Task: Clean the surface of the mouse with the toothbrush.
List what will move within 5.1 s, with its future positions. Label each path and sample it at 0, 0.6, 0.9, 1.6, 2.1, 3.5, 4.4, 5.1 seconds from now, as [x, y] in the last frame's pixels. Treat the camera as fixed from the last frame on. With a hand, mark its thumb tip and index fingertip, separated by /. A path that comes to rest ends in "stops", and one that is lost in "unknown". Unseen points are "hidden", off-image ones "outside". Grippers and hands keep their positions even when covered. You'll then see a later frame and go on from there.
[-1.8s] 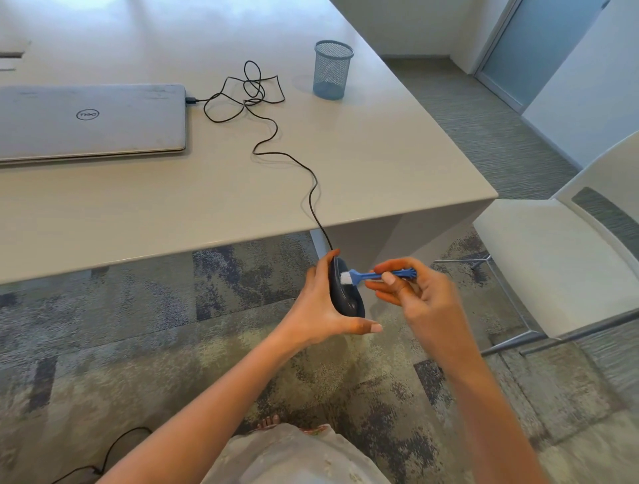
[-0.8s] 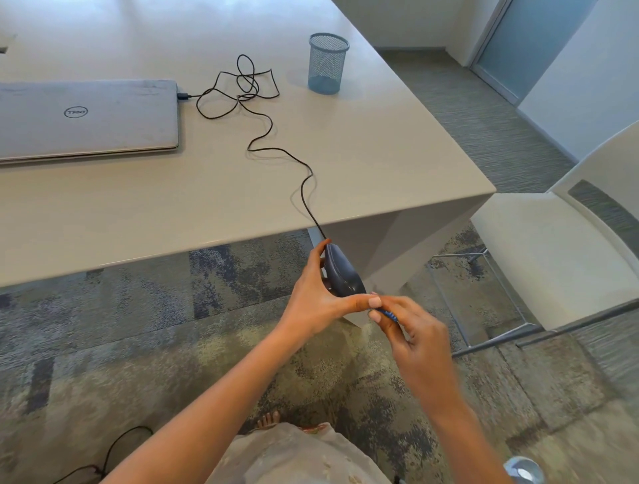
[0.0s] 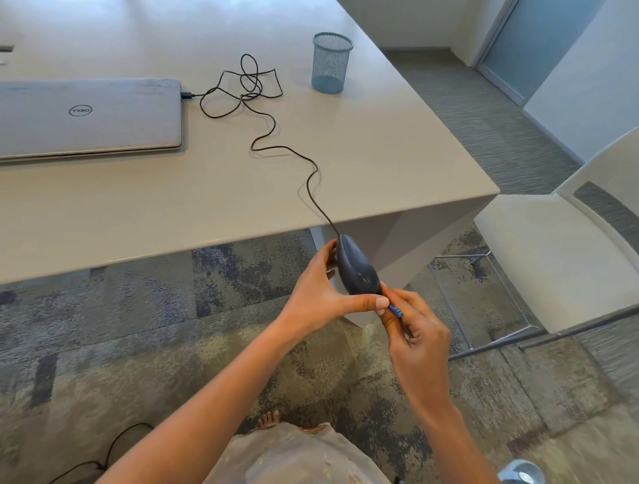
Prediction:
black wired mouse: [356, 266] [360, 283] [360, 290] [359, 299] [355, 294] [352, 290] [348, 289] [351, 294]
blue toothbrush: [393, 309] [396, 271] [398, 246] [387, 279] [394, 294] [387, 307] [411, 302] [403, 278]
left hand: [386, 306]/[349, 241] [387, 327]/[347, 243] [389, 335]/[353, 247] [382, 346]/[351, 255] [381, 338]/[342, 247] [380, 329]/[334, 248] [377, 328]/[330, 245] [379, 334]/[332, 247]
right hand: [379, 309]/[378, 282] [413, 263]/[409, 254] [407, 245]/[403, 234] [395, 278]/[386, 274] [399, 287]/[391, 284] [390, 311]/[382, 306] [409, 304]/[404, 300] [418, 276]/[408, 268]

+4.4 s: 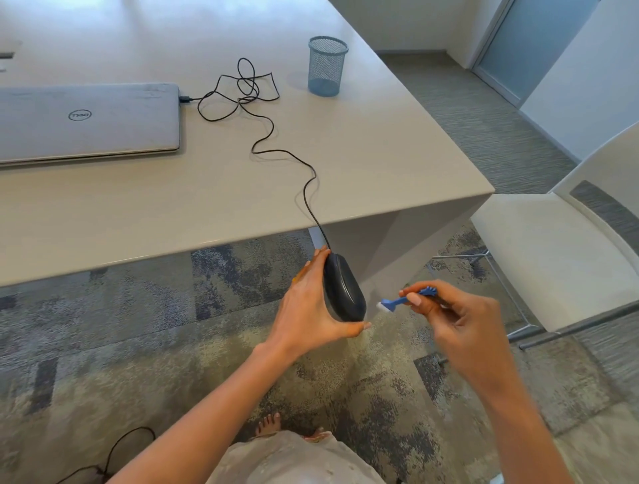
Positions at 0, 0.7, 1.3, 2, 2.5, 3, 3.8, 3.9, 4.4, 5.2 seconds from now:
black wired mouse: [344, 287] [348, 292] [351, 295] [346, 289] [350, 291] [346, 295] [339, 295] [338, 296] [337, 295] [330, 288]
blue toothbrush: [406, 298] [398, 275] [384, 267] [376, 275] [391, 295] [371, 298] [371, 304] [370, 304] [362, 316] [376, 264]
left hand: [373, 326]/[327, 244] [376, 332]/[328, 247] [379, 334]/[331, 248] [374, 328]/[327, 246] [380, 331]/[334, 242] [374, 336]/[332, 251] [365, 334]/[323, 254] [362, 334]/[319, 251] [360, 330]/[318, 252] [348, 324]/[311, 253]
right hand: [404, 301]/[399, 297] [412, 272]/[403, 265] [400, 258]/[391, 254] [385, 273]/[378, 271] [396, 282]/[390, 293] [372, 286]/[361, 298] [378, 288]/[367, 298] [378, 288]/[367, 298] [367, 292]/[355, 303] [376, 274]/[369, 254]

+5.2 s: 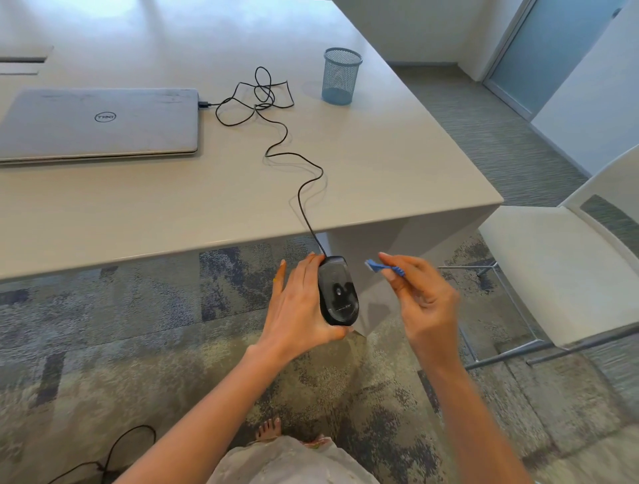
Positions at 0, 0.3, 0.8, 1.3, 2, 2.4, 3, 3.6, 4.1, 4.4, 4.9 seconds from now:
blue toothbrush: [385, 267] [344, 294] [346, 310] [369, 280] [383, 286] [378, 303] [368, 274] [384, 247] [375, 310] [377, 270] [382, 299]
left hand: [355, 327]/[320, 255] [355, 317]/[322, 254] [349, 319]/[319, 256] [353, 324]/[323, 259] [354, 317]/[322, 253] [355, 317]/[320, 253] [358, 322]/[326, 255] [359, 324]/[327, 259] [352, 320]/[319, 253] [359, 328]/[330, 258] [350, 313]/[319, 246]
right hand: [384, 278]/[378, 258] [358, 307]/[346, 288] [360, 318]/[344, 302] [386, 275]/[385, 269] [404, 285]/[398, 280] [402, 296]/[397, 293] [387, 270]/[382, 261] [392, 252]/[388, 243] [383, 307]/[378, 306] [391, 274]/[383, 267] [399, 297]/[394, 293]

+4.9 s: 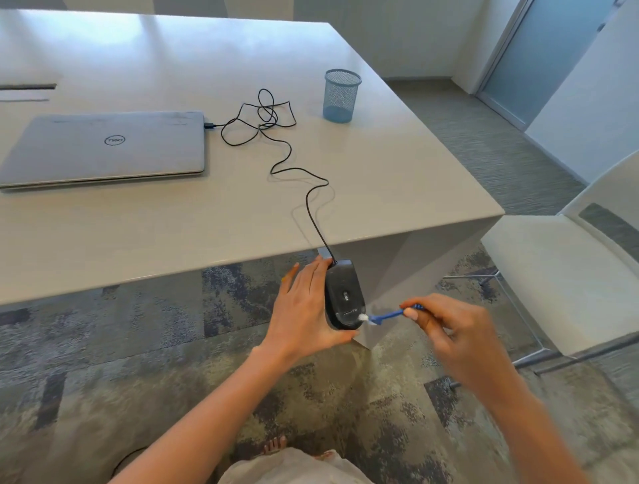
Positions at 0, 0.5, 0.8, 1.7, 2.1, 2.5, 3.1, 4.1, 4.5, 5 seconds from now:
black wired mouse: [344, 294] [357, 303] [358, 299] [352, 301] [352, 302] [354, 301] [355, 299] [345, 296] [355, 305] [357, 309]
blue toothbrush: [391, 314] [389, 317] [383, 323] [381, 305] [374, 287] [373, 271] [392, 305] [400, 314] [406, 277] [406, 266]
left hand: [359, 329]/[326, 262] [374, 340]/[339, 264] [378, 339]/[338, 262] [368, 340]/[336, 259] [369, 342]/[337, 259] [373, 337]/[341, 256] [380, 340]/[345, 257] [372, 336]/[338, 261] [377, 346]/[350, 260] [375, 355]/[357, 264]
right hand: [408, 313]/[403, 308] [386, 315]/[373, 319] [388, 313]/[373, 314] [394, 300]/[384, 291] [391, 287]/[379, 284] [390, 278]/[377, 269] [416, 295]/[405, 286] [427, 304]/[409, 299] [431, 273]/[416, 267] [429, 256]/[418, 253]

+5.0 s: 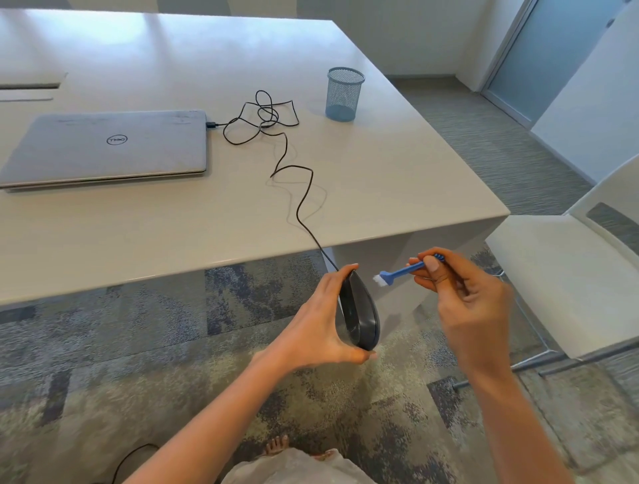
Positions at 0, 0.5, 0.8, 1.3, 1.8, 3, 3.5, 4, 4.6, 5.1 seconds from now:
black wired mouse: [359, 310] [362, 312] [365, 312] [360, 305] [357, 296] [359, 300] [350, 304] stops
blue toothbrush: [409, 268] [391, 270] [397, 264] [392, 280] [415, 297] [369, 340] [372, 329] [374, 331] [374, 334] [408, 301]
left hand: [377, 357]/[359, 266] [380, 360]/[361, 266] [383, 361]/[363, 266] [383, 351]/[355, 259] [386, 337]/[345, 252] [384, 343]/[346, 257] [374, 345]/[333, 266] [379, 345]/[337, 259] stops
right hand: [432, 258]/[422, 255] [417, 256]/[405, 250] [415, 258]/[404, 251] [413, 273]/[404, 269] [439, 286]/[425, 282] [388, 304]/[374, 314] [384, 306]/[373, 317] [385, 308]/[372, 319] [388, 309]/[377, 319] [430, 288]/[416, 281]

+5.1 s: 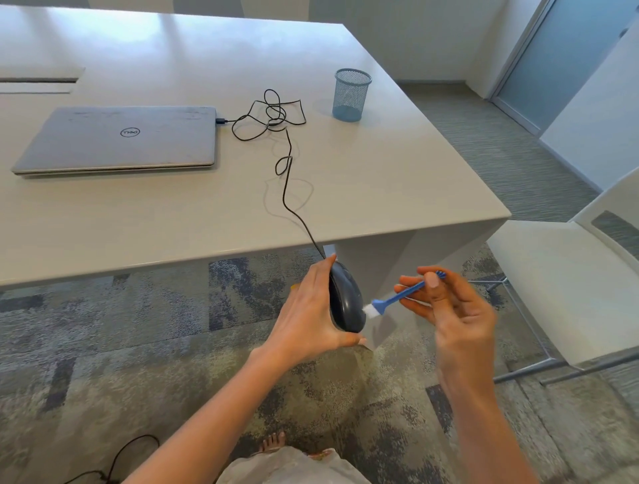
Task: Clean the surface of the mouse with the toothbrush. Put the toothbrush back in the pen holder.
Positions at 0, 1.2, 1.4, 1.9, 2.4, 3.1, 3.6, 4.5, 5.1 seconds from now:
black wired mouse: [346, 297] [360, 284] [357, 278] [363, 271] [360, 263] [345, 213] [314, 169] [301, 128] [302, 128]
blue toothbrush: [404, 292] [399, 233] [372, 258] [422, 258] [435, 270] [449, 220] [388, 154] [370, 54] [352, 75]
left hand: [372, 340]/[337, 253] [379, 328]/[348, 238] [377, 319]/[341, 231] [384, 315]/[347, 225] [384, 306]/[346, 220] [372, 249]/[327, 178] [337, 198]/[297, 138] [323, 156]/[291, 104] [324, 154]/[290, 103]
right hand: [425, 280]/[412, 273] [414, 234]/[410, 220] [389, 267]/[381, 253] [447, 268]/[444, 252] [456, 278]/[457, 260] [474, 226]/[467, 214] [401, 154]/[398, 143] [383, 47]/[382, 43] [362, 57]/[366, 56]

